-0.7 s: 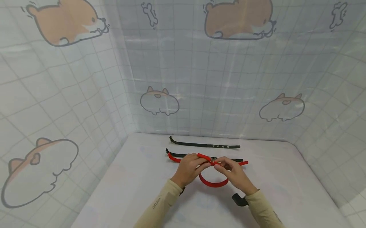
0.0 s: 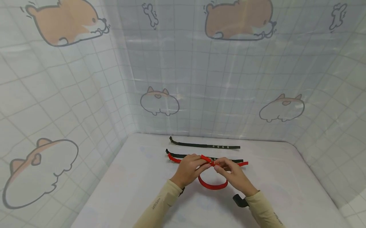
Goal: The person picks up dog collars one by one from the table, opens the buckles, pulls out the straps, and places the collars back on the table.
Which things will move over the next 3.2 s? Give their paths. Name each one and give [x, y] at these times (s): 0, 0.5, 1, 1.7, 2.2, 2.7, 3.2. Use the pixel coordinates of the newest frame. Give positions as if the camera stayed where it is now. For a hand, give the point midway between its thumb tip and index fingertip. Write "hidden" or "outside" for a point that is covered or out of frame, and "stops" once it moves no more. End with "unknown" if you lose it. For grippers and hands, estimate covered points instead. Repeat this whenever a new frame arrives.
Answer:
red dog collar: [213, 187] [213, 189] [212, 191] [213, 193] [210, 188] [207, 174] [207, 175]
left hand: [205, 167] [205, 168] [206, 168] [206, 166] [199, 160] [191, 153] [187, 156]
right hand: [210, 167] [210, 167] [210, 167] [210, 169] [216, 164] [223, 159] [225, 160]

